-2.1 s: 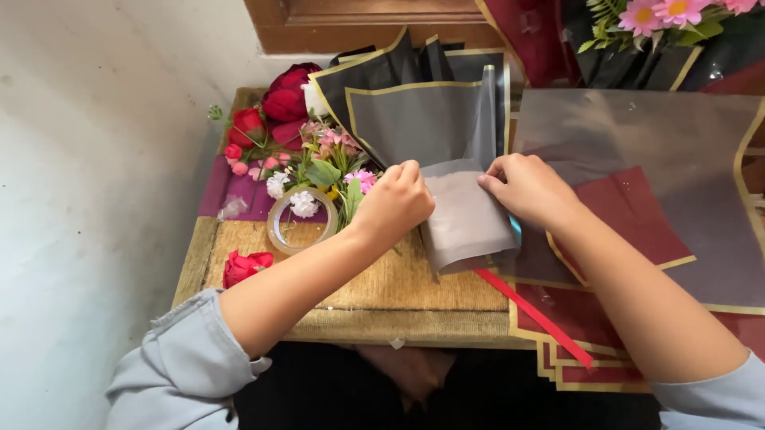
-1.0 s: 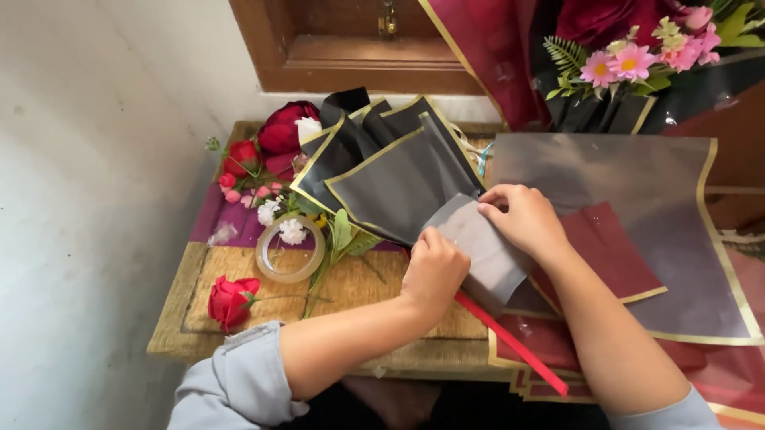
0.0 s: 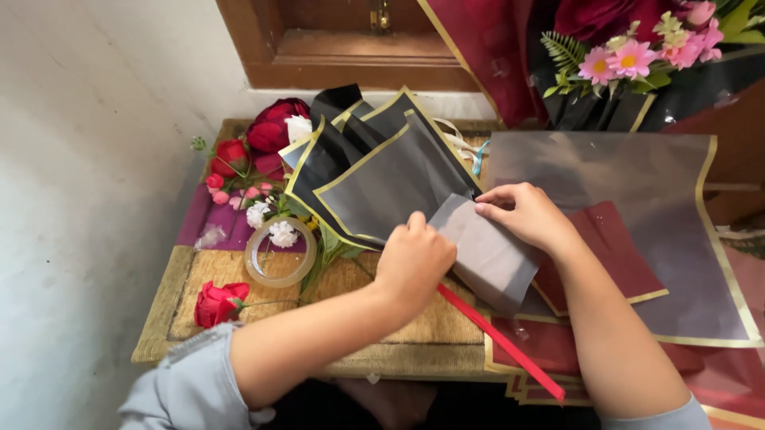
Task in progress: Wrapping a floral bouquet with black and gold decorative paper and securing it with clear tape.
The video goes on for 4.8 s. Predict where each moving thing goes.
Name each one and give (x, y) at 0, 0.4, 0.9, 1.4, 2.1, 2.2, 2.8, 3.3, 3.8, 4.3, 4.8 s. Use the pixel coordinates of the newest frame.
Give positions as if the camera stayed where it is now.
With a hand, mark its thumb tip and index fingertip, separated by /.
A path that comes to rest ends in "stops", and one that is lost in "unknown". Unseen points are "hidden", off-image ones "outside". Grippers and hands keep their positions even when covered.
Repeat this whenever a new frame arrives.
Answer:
black and gold bouquet wrap with foam base: (418, 197) (417, 195) (417, 195) (416, 196) (415, 193) (416, 192) (415, 190) (420, 191) (452, 187) (442, 200) (440, 200)
left hand: (431, 249)/(430, 253) (441, 258)/(442, 264) (446, 270)/(436, 279) (422, 255)/(425, 261) (424, 257)/(425, 261) (422, 259)/(424, 263) (419, 259)/(420, 262) (443, 235)/(440, 241) (477, 263)/(486, 251) (469, 264)/(477, 258) (469, 262)/(473, 261)
right hand: (481, 211)/(479, 206) (476, 215)/(476, 215) (472, 220)/(475, 213) (497, 199)/(478, 195) (491, 220)/(487, 222) (487, 222)/(485, 223) (490, 219)/(486, 219) (489, 216)/(488, 209) (533, 223)/(526, 186) (523, 225)/(507, 198) (513, 225)/(508, 218)

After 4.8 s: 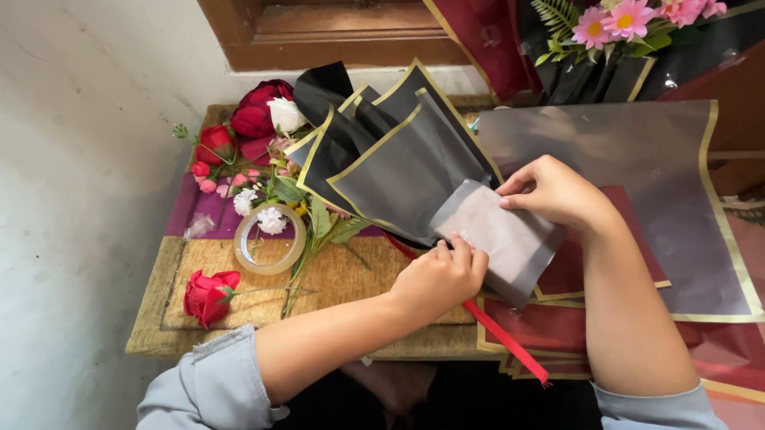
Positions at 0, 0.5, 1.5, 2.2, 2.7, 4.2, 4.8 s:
black and gold bouquet wrap with foam base: (430, 182) (410, 185) (408, 182) (405, 181) (405, 182) (405, 195) (406, 192)
left hand: (460, 244)/(464, 242) (442, 243)/(449, 248) (437, 231)/(434, 246) (402, 236)/(425, 242) (412, 234)/(421, 241) (436, 251)/(436, 257) (409, 258)/(432, 257)
right hand: (506, 205)/(502, 198) (487, 203)/(485, 190) (485, 203)/(484, 199) (482, 208)/(486, 210) (484, 200)/(485, 205) (481, 212)/(482, 214) (487, 203)/(474, 194)

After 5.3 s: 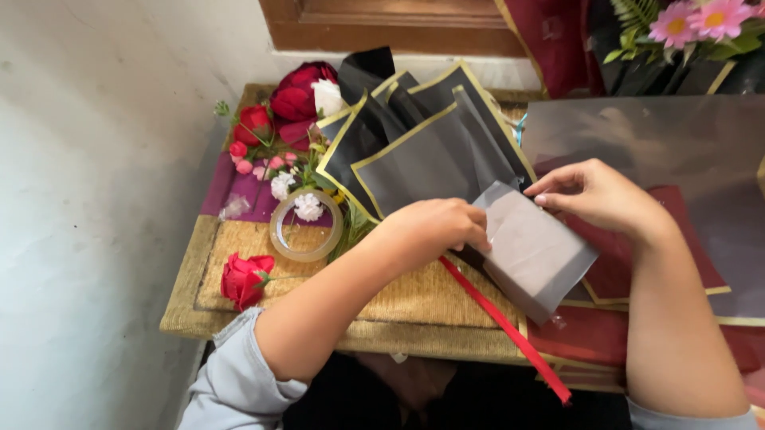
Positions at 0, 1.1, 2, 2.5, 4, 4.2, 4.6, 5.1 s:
black and gold bouquet wrap with foam base: (457, 179) (455, 180) (521, 169) (516, 169) (519, 194) (515, 197) stops
left hand: (466, 245)/(482, 253) (462, 248)/(472, 253) (610, 216)/(616, 218) (595, 200)/(595, 198) (376, 227)/(373, 233) (377, 230)/(372, 238) (394, 236)/(390, 244) (401, 238)/(397, 240)
right hand: (545, 203)/(531, 199) (537, 215)/(531, 207) (637, 141)/(625, 114) (603, 145)/(602, 123) (478, 295)/(475, 282) (485, 290)/(476, 284) (472, 289)/(474, 289) (471, 292)/(471, 288)

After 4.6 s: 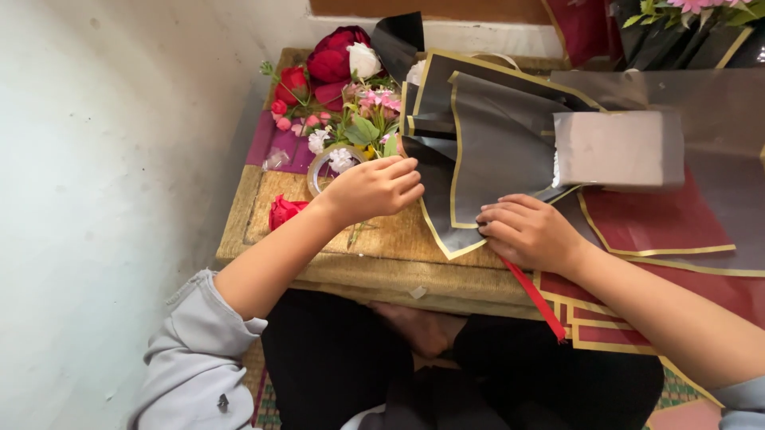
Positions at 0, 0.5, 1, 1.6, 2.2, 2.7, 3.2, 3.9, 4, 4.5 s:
black and gold bouquet wrap with foam base: (528, 146) (528, 147) (534, 147) (531, 151) (537, 154) (531, 152) (560, 168) (589, 181) (590, 181) (587, 186)
left hand: (416, 176)/(412, 185) (422, 182)/(418, 184) (422, 198)/(420, 199) (406, 197)/(431, 203) (478, 217)/(460, 154) (479, 220)/(460, 168) (503, 230)/(485, 176) (507, 224)/(502, 171) (505, 230)/(499, 176) (500, 248)/(491, 182)
right hand: (483, 229)/(486, 228) (482, 231)/(483, 228) (487, 228)/(492, 230) (489, 211)/(498, 207) (467, 119)/(457, 86) (464, 125)/(461, 84) (490, 136)/(470, 105) (514, 165)/(503, 161) (511, 178)/(504, 175) (510, 194)/(496, 170)

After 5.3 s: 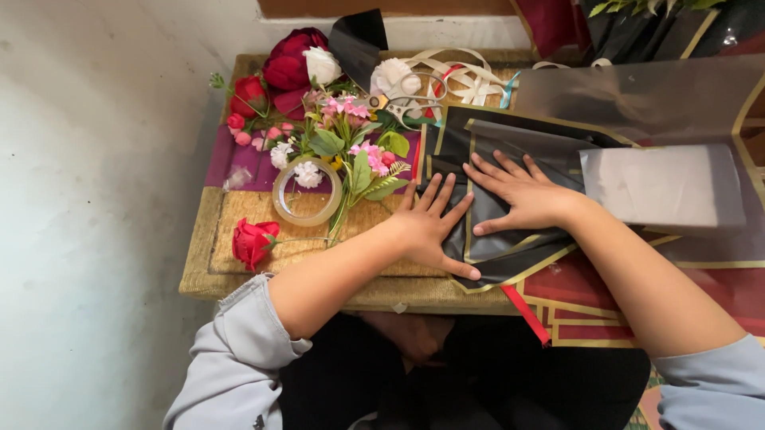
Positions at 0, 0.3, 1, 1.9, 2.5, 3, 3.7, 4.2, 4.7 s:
left hand: (476, 279)/(467, 196) (474, 278)/(466, 198) (475, 280)/(462, 196) (494, 236)/(473, 162) (489, 249)/(463, 184) (487, 249)/(459, 185) (479, 254)/(449, 180) (515, 95)/(515, 88) (497, 117)/(492, 106)
right hand: (474, 234)/(468, 171) (472, 230)/(461, 177) (479, 223)/(470, 188) (479, 199)/(477, 157) (475, 207)/(470, 163) (473, 208)/(470, 164) (480, 205)/(475, 162) (559, 112)/(557, 104) (534, 130)/(535, 117)

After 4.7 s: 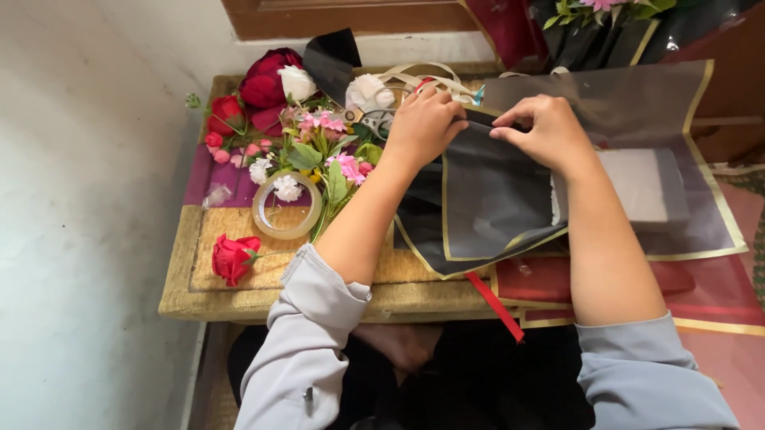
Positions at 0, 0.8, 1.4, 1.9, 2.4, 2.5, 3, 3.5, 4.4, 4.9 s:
left hand: (464, 126)/(459, 117) (463, 108)/(459, 108) (473, 117)/(469, 110) (452, 98)/(445, 94) (439, 94)/(436, 93) (438, 96)/(437, 96) (431, 91)/(434, 90) (448, 88)/(434, 83) (463, 109)/(461, 104) (473, 109)/(468, 94)
right hand: (499, 138)/(499, 125) (502, 122)/(501, 117) (491, 127)/(491, 125) (493, 124)/(494, 130) (501, 124)/(502, 127) (502, 123)/(503, 126) (499, 120)/(498, 118) (501, 116)/(499, 116) (491, 123)/(495, 125) (489, 121)/(487, 117)

